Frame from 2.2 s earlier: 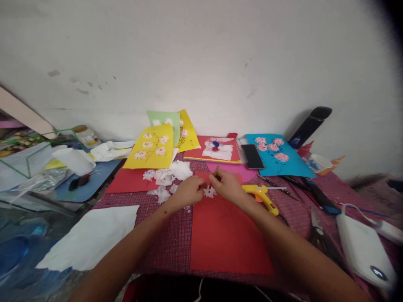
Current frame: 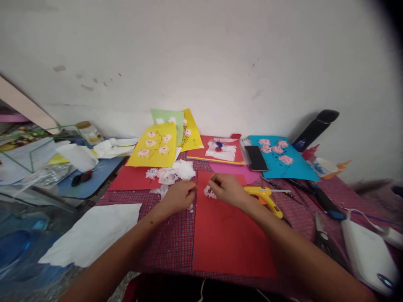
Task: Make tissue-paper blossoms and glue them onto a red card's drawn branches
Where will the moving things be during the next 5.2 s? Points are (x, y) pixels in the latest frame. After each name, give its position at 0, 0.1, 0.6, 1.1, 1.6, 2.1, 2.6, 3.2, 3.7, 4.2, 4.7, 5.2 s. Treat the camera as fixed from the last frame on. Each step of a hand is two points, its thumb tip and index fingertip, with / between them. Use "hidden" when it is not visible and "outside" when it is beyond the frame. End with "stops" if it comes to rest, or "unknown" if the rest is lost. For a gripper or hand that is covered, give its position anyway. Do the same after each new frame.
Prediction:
wooden pencil: (211, 183) (212, 182) (213, 184) (217, 184) (219, 186) (220, 187) (219, 187) (222, 187) (220, 189) (220, 187) (226, 187) (226, 196)
left hand: (191, 192)/(196, 194) (190, 193)/(195, 194) (195, 195)/(201, 196) (199, 196)/(205, 196) (200, 195)/(207, 192) (200, 196)/(207, 195) (200, 199)/(206, 198) (201, 199)/(205, 200) (201, 199)/(206, 199) (200, 200)/(203, 201) (176, 189)/(177, 190) (186, 189)/(183, 191)
right hand: (212, 182)/(212, 188) (214, 182)/(214, 187) (214, 183)/(213, 188) (218, 182)/(217, 186) (220, 185)/(217, 190) (218, 188)/(215, 192) (216, 188)/(213, 192) (220, 187)/(217, 189) (217, 191)/(214, 192) (220, 187)/(217, 189) (231, 184)/(229, 187) (227, 195)/(224, 197)

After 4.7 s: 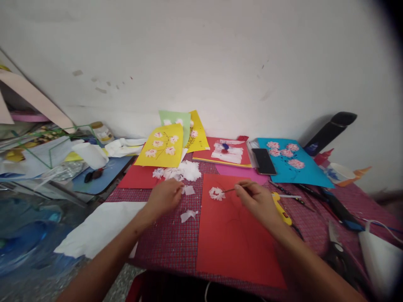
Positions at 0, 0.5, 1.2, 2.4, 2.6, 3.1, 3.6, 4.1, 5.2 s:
wooden pencil: (232, 190) (232, 199) (226, 199) (220, 175) (220, 175) (219, 179) (223, 177) (221, 181) (235, 205)
small white tissue square: (190, 190) (191, 192) (205, 194) (217, 191) (217, 192) (217, 193) (218, 193) (218, 193) hidden
left hand: (181, 190)/(183, 191) (191, 190)/(188, 192) (205, 192)/(203, 194) (211, 191)/(214, 196) (210, 192)/(213, 196) (209, 192)/(212, 195) (211, 193)/(214, 195) (210, 194)/(212, 198) (190, 214)/(189, 214)
right hand: (237, 187)/(235, 190) (233, 198)/(230, 200) (223, 200)/(217, 199) (218, 177)/(221, 184) (219, 180)/(220, 186) (217, 182)/(219, 189) (220, 180)/(220, 186) (223, 185)/(219, 186) (242, 200)/(239, 205)

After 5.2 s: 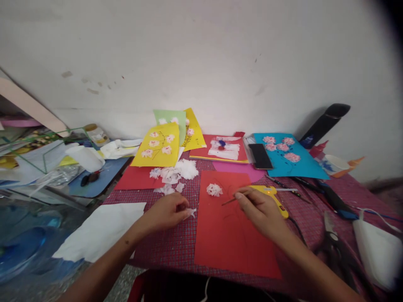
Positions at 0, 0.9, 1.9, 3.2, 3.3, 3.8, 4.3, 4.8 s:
wooden pencil: (232, 200) (220, 207) (219, 213) (225, 217) (226, 215) (215, 169) stops
ragged white tissue scrap: (191, 212) (195, 208) (193, 214) (201, 204) stops
small white tissue piece: hidden (200, 204) (201, 207) (205, 221) (206, 220) (211, 178) (211, 180) (211, 183)
left hand: (188, 212)/(187, 211) (196, 206)/(200, 206) (195, 210)/(202, 210) (206, 226)/(213, 218) (207, 222)/(215, 214) (209, 185)/(215, 180) (209, 184)/(212, 185) (210, 184)/(212, 186)
right hand: (238, 195)/(235, 201) (223, 210)/(216, 209) (221, 215)/(214, 215) (235, 214)/(230, 218) (235, 213)/(230, 213) (216, 167)/(217, 172) (216, 169)/(217, 174) (216, 170)/(218, 176)

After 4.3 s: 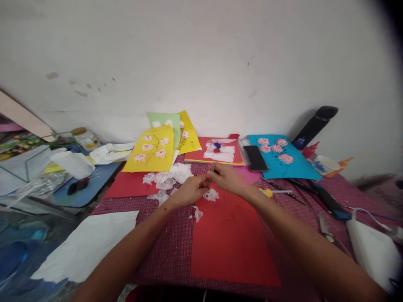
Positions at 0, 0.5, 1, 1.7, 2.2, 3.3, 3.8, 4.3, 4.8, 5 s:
wooden pencil: (212, 171) (211, 173) (206, 177) (208, 180) (209, 180) stops
small white tissue piece: (206, 185) (206, 188) (206, 191) (208, 193) (209, 194) hidden hidden hidden hidden hidden
right hand: (211, 173)/(213, 179) (211, 175)/(213, 180) (206, 178)/(208, 184) (210, 180)/(211, 186) (209, 178)/(212, 185) (209, 175)/(214, 184) (213, 175)/(216, 182) (210, 179)/(211, 187) (211, 180)/(212, 186) (212, 178)/(215, 185)

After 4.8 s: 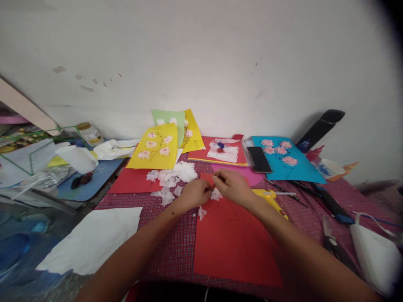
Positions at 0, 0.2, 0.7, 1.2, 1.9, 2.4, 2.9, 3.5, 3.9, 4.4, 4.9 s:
wooden pencil: (216, 180) (217, 181) (225, 175) (227, 187) (228, 189) (226, 188) (205, 187) (214, 199) (206, 198) (219, 199) (221, 184)
thin white tissue piece: hidden hidden hidden hidden (191, 174) (188, 177) (184, 182) (182, 187) (188, 190) (201, 189) (206, 187)
left hand: (208, 192)/(209, 195) (208, 193)/(210, 196) (195, 179)/(199, 180) (184, 177)/(187, 175) (193, 173)/(194, 176) (189, 176)/(190, 179) (187, 177)/(183, 180) (183, 177)/(179, 179) (184, 178)/(182, 180) (201, 189)/(199, 189) (210, 186)/(206, 188)
right hand: (216, 179)/(217, 185) (218, 177)/(220, 184) (226, 177)/(223, 179) (226, 188)/(222, 188) (230, 192)/(225, 192) (228, 190)/(224, 188) (206, 190)/(200, 188) (212, 177)/(210, 188) (192, 192)/(194, 193) (203, 187)/(207, 190) (227, 175)/(226, 181)

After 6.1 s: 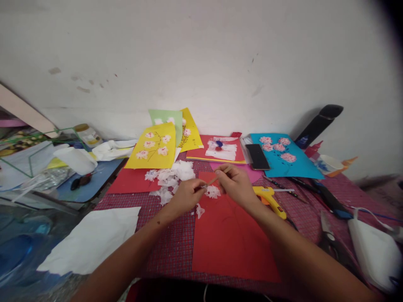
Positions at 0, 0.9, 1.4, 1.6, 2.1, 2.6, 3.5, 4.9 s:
wooden pencil: (215, 179) (196, 171) (199, 174) (199, 174) (201, 177) (204, 178) stops
yellow hot glue gun: (268, 195) (268, 193) (236, 178) (223, 180) (219, 183) (218, 184) (221, 181) (250, 175)
left hand: (206, 189)/(209, 190) (200, 185)/(201, 188) (198, 186)/(199, 191) stops
right hand: (216, 171)/(217, 175) (271, 202)/(272, 202) (234, 187)/(242, 194) (225, 187)/(232, 192) (221, 190)/(228, 192) (220, 190)/(226, 193) (223, 189)/(230, 193) (247, 184)/(251, 190)

